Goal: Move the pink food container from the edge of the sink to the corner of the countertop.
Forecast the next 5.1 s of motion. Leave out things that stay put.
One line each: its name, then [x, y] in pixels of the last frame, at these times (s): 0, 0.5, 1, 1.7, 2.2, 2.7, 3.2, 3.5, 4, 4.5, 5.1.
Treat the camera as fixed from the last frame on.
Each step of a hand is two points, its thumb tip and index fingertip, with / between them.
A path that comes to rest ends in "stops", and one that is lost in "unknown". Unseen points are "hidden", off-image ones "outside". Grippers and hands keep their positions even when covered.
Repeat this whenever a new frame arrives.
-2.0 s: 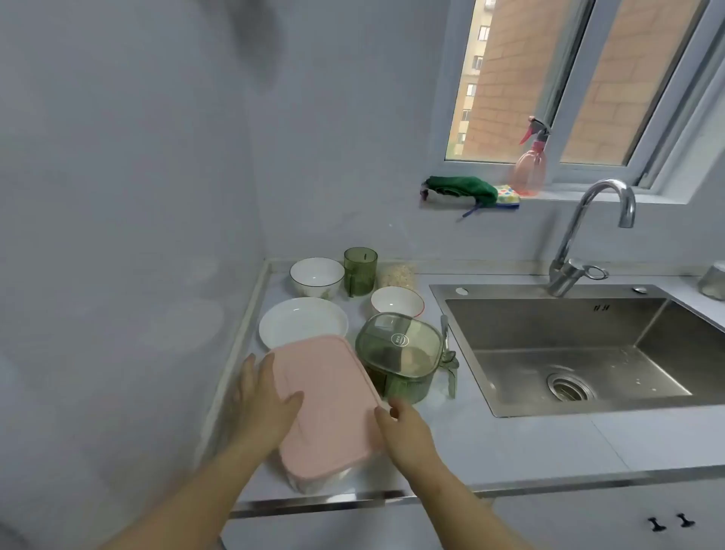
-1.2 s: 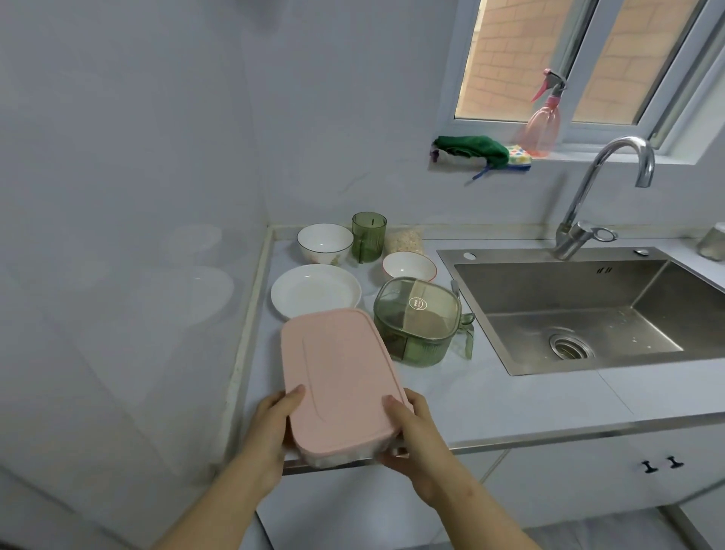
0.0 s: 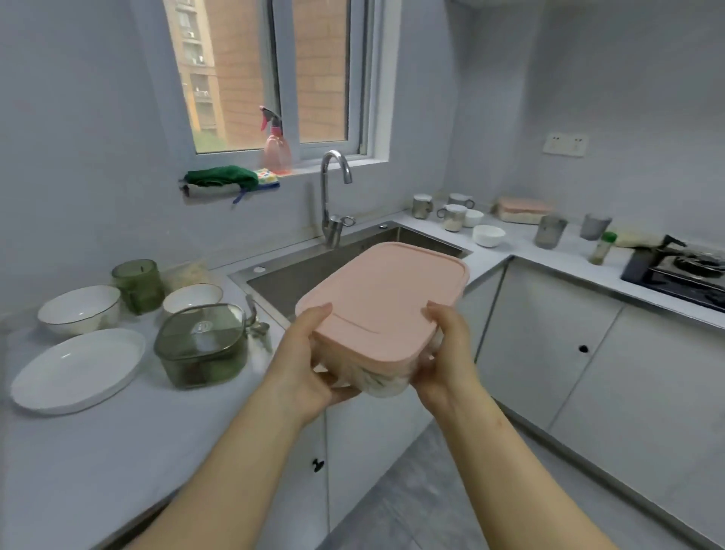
food container with pink lid: [383, 308] outside outside outside outside outside outside outside outside outside outside
left hand: [337, 311]/[335, 316] [723, 365]/[674, 361] outside outside outside outside outside outside outside outside outside
right hand: [419, 310]/[423, 306] outside outside outside outside outside outside outside outside outside outside

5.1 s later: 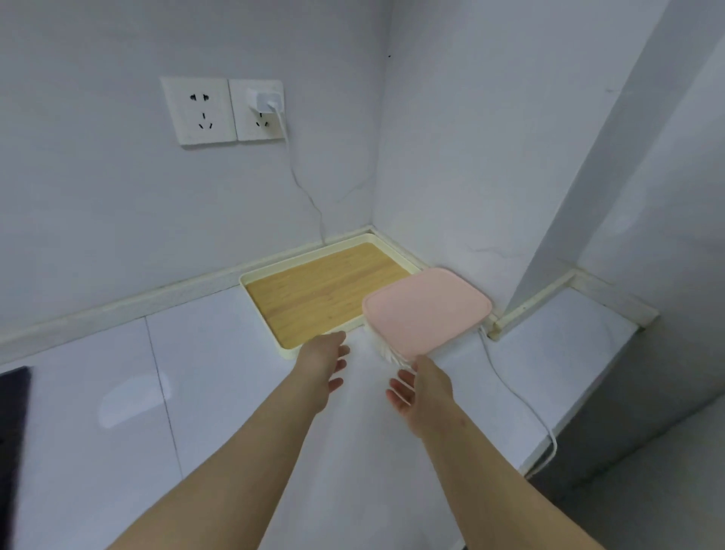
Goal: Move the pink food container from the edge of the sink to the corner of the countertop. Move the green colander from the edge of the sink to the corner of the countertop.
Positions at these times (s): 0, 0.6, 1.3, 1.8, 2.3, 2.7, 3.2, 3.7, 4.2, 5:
left hand: [342, 332]/[346, 337] outside unknown
right hand: [409, 358]/[402, 363] outside unknown

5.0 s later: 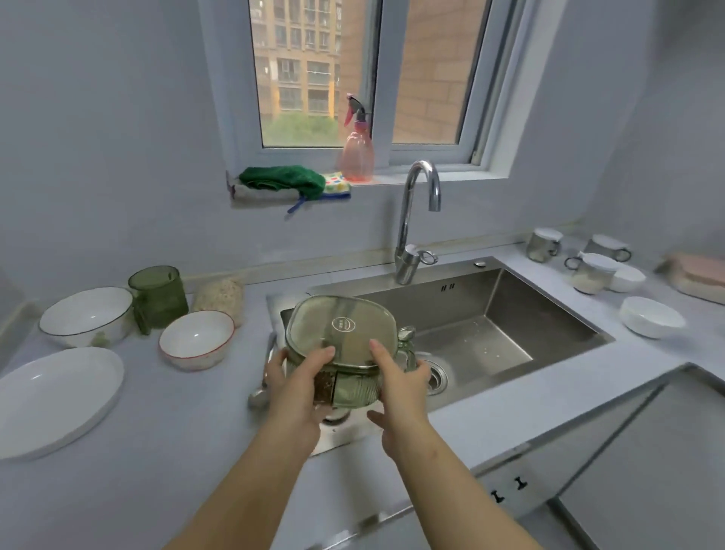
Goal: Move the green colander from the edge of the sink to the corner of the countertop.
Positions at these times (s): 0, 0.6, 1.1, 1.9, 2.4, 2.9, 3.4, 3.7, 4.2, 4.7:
green translucent lidded container with handle: [342, 347] outside outside hidden hidden hidden hidden hidden hidden hidden
left hand: [334, 347]/[299, 337] outside/[721, 465] outside unknown
right hand: [366, 339]/[403, 348] outside unknown

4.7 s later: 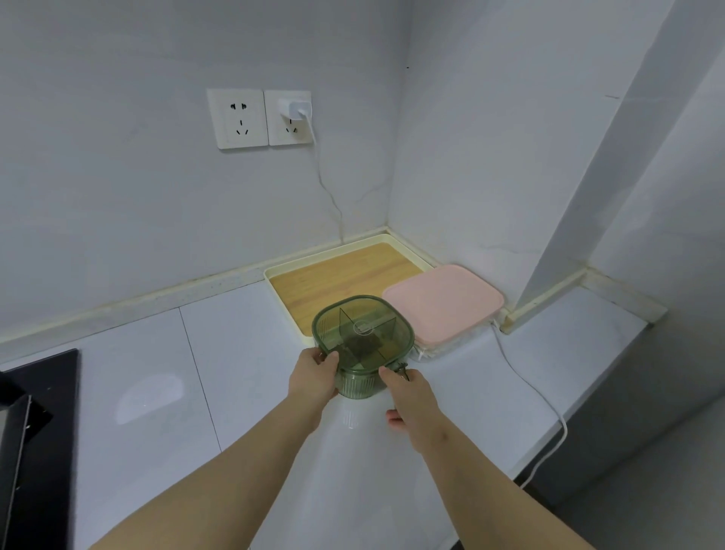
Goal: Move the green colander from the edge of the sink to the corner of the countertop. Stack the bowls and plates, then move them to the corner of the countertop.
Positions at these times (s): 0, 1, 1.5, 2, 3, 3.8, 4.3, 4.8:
green translucent lidded container with handle: [362, 342] [365, 413] hidden hidden hidden hidden hidden hidden
left hand: [331, 352]/[328, 351] outside unknown
right hand: [381, 368]/[389, 375] outside unknown

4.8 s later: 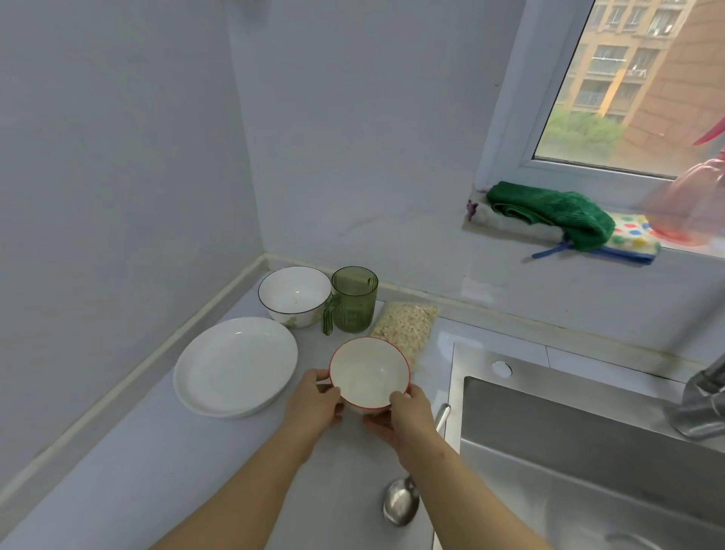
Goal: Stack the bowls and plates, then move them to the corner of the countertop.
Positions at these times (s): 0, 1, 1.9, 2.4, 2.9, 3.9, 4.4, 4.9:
white bowl with red rim: [369, 374] [365, 373] [402, 367] [447, 373] [378, 367] [349, 386] [350, 386] [345, 381]
white bowl with dark green rim: [296, 295] [295, 294] [307, 309] [357, 382] [335, 396] [343, 404] [344, 402] [340, 392]
left hand: [336, 386]/[334, 374] [274, 312]/[267, 302] [264, 317]/[267, 313] [313, 382]/[312, 371] [303, 383]/[304, 385] [302, 377]/[319, 355] [308, 359]/[311, 335] [265, 397]/[277, 383]
right hand: [389, 400]/[390, 382] [375, 393]/[373, 378] [412, 399]/[415, 387] [462, 415]/[471, 398] [405, 398]/[400, 394] [372, 410]/[370, 406] [376, 400]/[382, 367] [357, 404]/[360, 384]

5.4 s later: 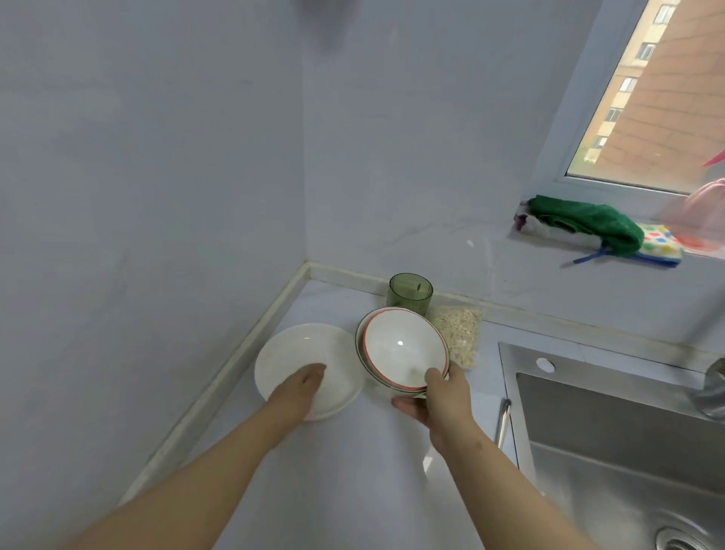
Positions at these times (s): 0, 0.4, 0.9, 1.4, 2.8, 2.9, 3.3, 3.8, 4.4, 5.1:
white bowl with red rim: [404, 349] [323, 348] [312, 346] [314, 347] [451, 369] [508, 399] outside hidden hidden hidden
white bowl with dark green rim: [399, 357] [321, 362] [311, 358] [312, 359] [444, 385] [499, 418] outside hidden hidden hidden
white plate: [310, 370] [310, 370] [310, 370] [308, 374] [439, 408] [495, 446] outside hidden hidden hidden
left hand: [318, 366]/[324, 362] [283, 330]/[295, 328] [273, 349]/[284, 331] [257, 375]/[263, 366] [383, 394]/[384, 398] [429, 422]/[431, 425] outside unknown
right hand: [426, 377]/[424, 355] [346, 367]/[350, 351] [328, 358]/[334, 343] [352, 389]/[360, 387] [489, 455]/[485, 455] [552, 504]/[543, 506] outside unknown

